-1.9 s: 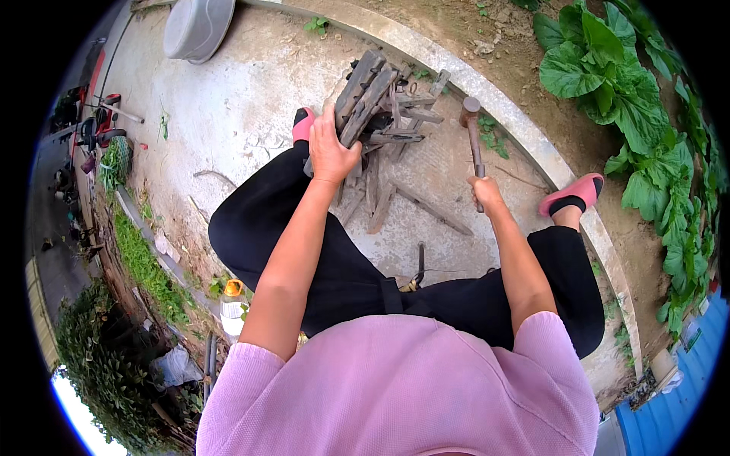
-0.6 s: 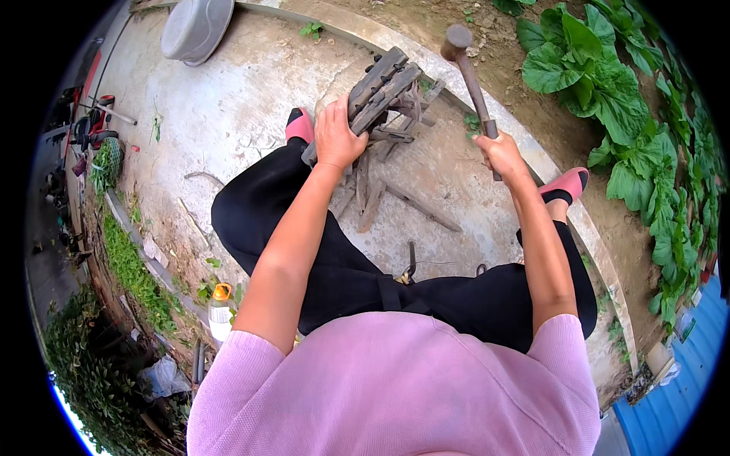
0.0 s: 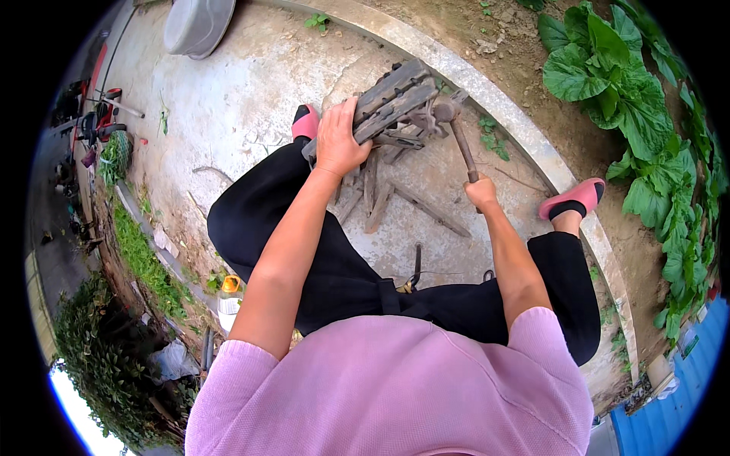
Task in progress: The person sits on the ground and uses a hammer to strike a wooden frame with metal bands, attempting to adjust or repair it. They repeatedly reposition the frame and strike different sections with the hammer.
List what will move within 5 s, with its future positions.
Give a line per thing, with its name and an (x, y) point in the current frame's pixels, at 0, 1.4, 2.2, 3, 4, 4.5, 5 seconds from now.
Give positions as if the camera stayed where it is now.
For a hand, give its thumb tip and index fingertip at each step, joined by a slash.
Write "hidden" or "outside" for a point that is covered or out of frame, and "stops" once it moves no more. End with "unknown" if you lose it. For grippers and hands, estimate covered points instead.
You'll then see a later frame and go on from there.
rusty hammer: (462, 145) (490, 119) (462, 224) (501, 139) (462, 213) stops
wooden folding stool frame with black straps: (386, 109) (381, 111) (351, 121) (376, 120) (377, 148) (371, 133) (379, 123)
weathered wooden crossbar: (455, 101) (436, 112) (448, 112) (442, 138) (485, 145) (451, 103) (449, 101)
left hand: (367, 132)/(356, 93) (366, 146)/(350, 109) (341, 134)/(313, 111) (385, 124)/(350, 116) (362, 137)/(371, 141) (325, 142)/(353, 141) (370, 117)/(333, 93)
right hand: (466, 181)/(471, 185) (481, 157)/(487, 167) (452, 241)/(458, 246) (484, 208)/(489, 217) (447, 231)/(453, 238) stops

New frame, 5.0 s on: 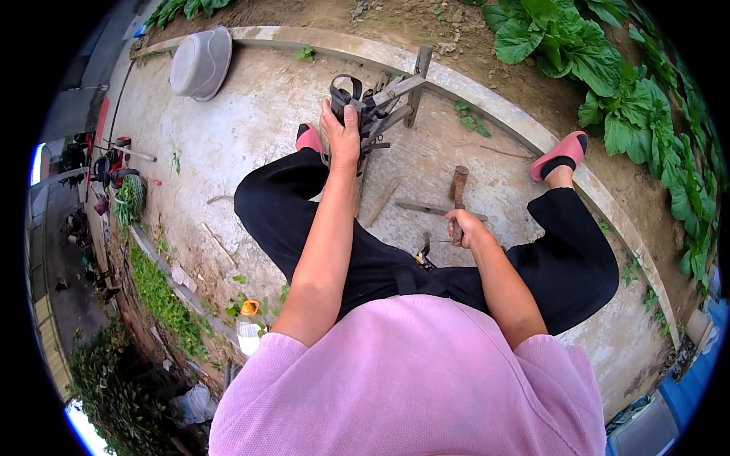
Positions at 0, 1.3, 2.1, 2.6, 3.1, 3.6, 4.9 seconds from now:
rusty hammer: (459, 197) (460, 69) (447, 111) (459, 73) (437, 103) (446, 123) (466, 146)
wooden folding stool frame with black straps: (365, 116) (383, 95) (364, 120) (380, 108) (380, 139) (377, 153) (407, 177)
weathered wooden crossbar: (417, 87) (419, 115) (410, 119) (424, 101) (431, 116) (416, 136) (439, 136)
left hand: (357, 109)/(325, 99) (389, 84)/(360, 69) (372, 119)/(343, 102) (396, 109)/(370, 85) (399, 140)/(372, 112) (387, 155)/(359, 132) (432, 179)/(430, 151)
right hand: (445, 216)/(451, 221) (467, 126)/(468, 122) (466, 153)/(473, 160) (462, 125)/(467, 130) (459, 146)/(466, 150) (457, 162)/(463, 166) (471, 198)/(475, 205)

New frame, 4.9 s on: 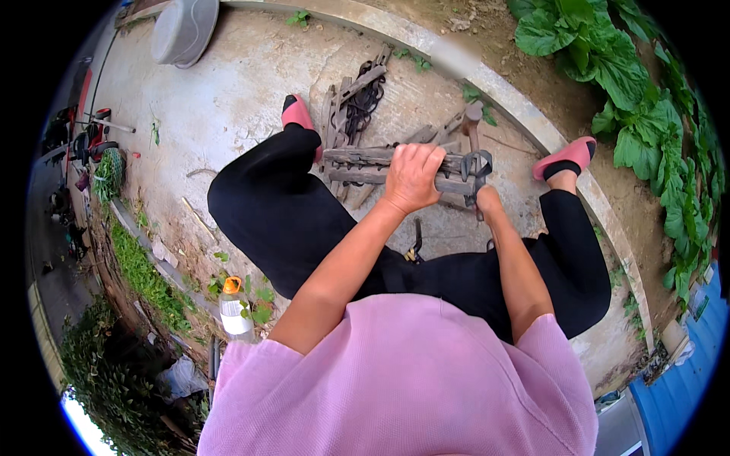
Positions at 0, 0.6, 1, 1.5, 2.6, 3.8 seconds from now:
rusty hammer: (473, 139) (472, 123) (471, 156) (477, 196) (454, 285) (454, 285)
wooden folding stool frame with black straps: (408, 169) (384, 160) (399, 175) (355, 131) (377, 128) (353, 119)
weathered wooden crossbar: (448, 129) (439, 112) (449, 129) (473, 77) (564, 77) (483, 148)
left hand: (434, 173)/(437, 145) (392, 167)/(374, 141) (417, 182)/(414, 156) (319, 126)/(307, 109) (299, 119)/(294, 93) (283, 113)/(283, 108)
right hand: (469, 190)/(472, 197) (461, 169)/(467, 175) (461, 178)/(466, 184) (464, 198)/(459, 204) (525, 156)/(531, 164) (483, 187)/(488, 191)

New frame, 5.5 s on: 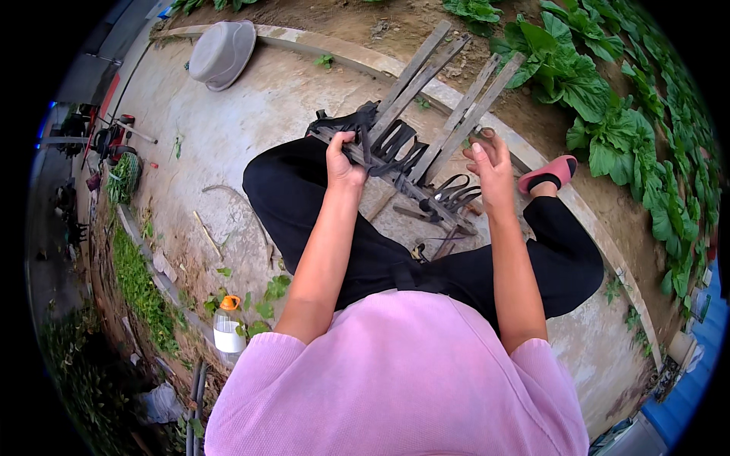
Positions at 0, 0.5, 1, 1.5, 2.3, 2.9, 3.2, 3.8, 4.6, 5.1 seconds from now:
wooden folding stool frame with black straps: (405, 148) (405, 154) (409, 156) (406, 150) (411, 137) (414, 147) (393, 144) (415, 161) (454, 154) (490, 156)
left hand: (350, 131)/(352, 132) (346, 139)/(355, 134) (356, 149)/(362, 142) (356, 135)/(353, 112) (370, 124)/(365, 100) (365, 126)/(361, 98) (365, 123)/(351, 106) (416, 122)/(408, 115) (415, 114)/(415, 103) (487, 179)/(468, 124)
right hand: (475, 148)/(481, 136) (469, 142)/(475, 134) (477, 148)/(480, 140) (477, 167)/(471, 166) (487, 165)/(477, 176) (483, 169)/(473, 181) (472, 173)/(474, 169) (419, 174)/(425, 169) (497, 149)/(483, 147) (525, 161)/(500, 153)

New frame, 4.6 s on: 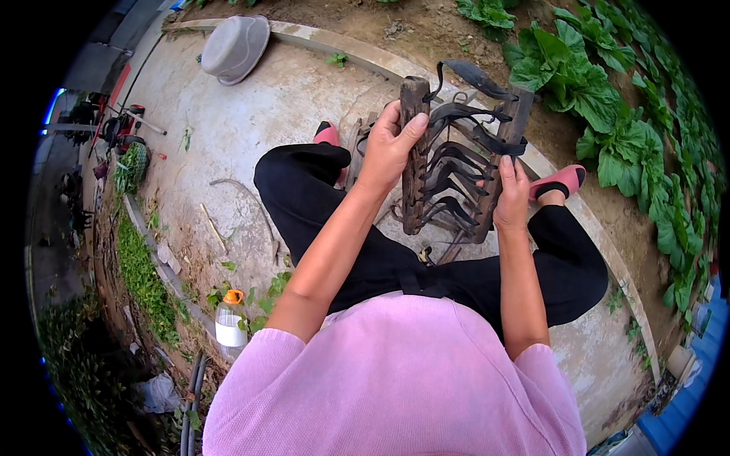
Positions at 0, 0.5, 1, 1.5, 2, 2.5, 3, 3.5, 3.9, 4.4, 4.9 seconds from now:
wooden folding stool frame with black straps: (462, 160) (498, 162) (506, 163) (488, 153) (467, 151) (440, 134) (419, 142) (417, 141) (409, 141) (398, 144) (417, 148)
left hand: (425, 118)/(425, 107) (494, 186)/(477, 130) (479, 215)/(479, 185) (442, 168)/(434, 151) (427, 146)/(424, 144) (401, 128)/(405, 133) (375, 137)/(381, 139) (377, 137)/(382, 138) (392, 139)/(397, 141) (381, 139)/(388, 141) (418, 143)/(418, 145)
right hand: (505, 156)/(492, 154) (533, 169)/(508, 160) (543, 169)/(519, 160) (557, 163)/(538, 158) (535, 141)/(517, 138) (518, 171)/(496, 172) (503, 156)/(490, 150) (509, 160)/(492, 164) (459, 177)/(459, 173) (445, 180)/(451, 171) (453, 197)/(453, 182)

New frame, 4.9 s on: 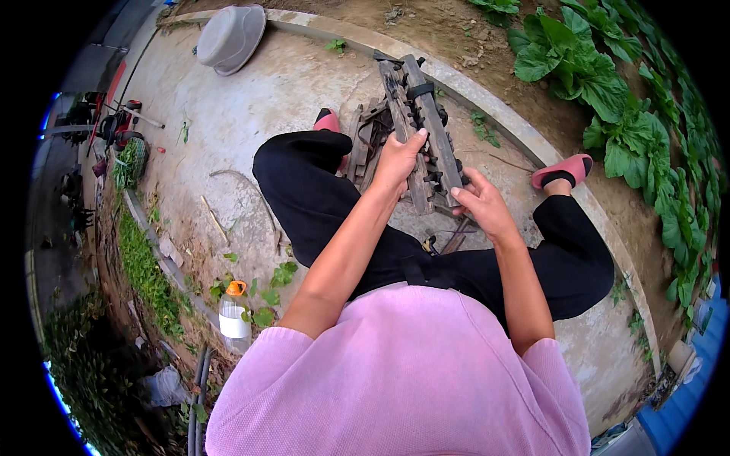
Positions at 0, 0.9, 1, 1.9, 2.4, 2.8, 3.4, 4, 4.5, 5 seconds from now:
wooden folding stool frame with black straps: (420, 135) (476, 157) (474, 157) (469, 159) (468, 160) (465, 161) (472, 163) (467, 164) (484, 157) (483, 159)
left hand: (421, 130)/(421, 132) (442, 172)/(441, 154) (404, 155)/(399, 144) (387, 127)/(399, 144) (387, 126)/(400, 149) (394, 123)/(404, 148) (415, 139)/(408, 134) (415, 143)/(407, 130) (430, 172)/(416, 157) (436, 196)/(426, 175)
right hand: (458, 185)/(458, 170) (488, 169)/(482, 164) (491, 171)/(483, 166) (490, 177)/(481, 173) (491, 175)/(479, 169) (492, 172)/(477, 164) (494, 174)/(481, 169) (494, 178)/(480, 170) (487, 181)/(495, 163) (479, 181)/(497, 171)

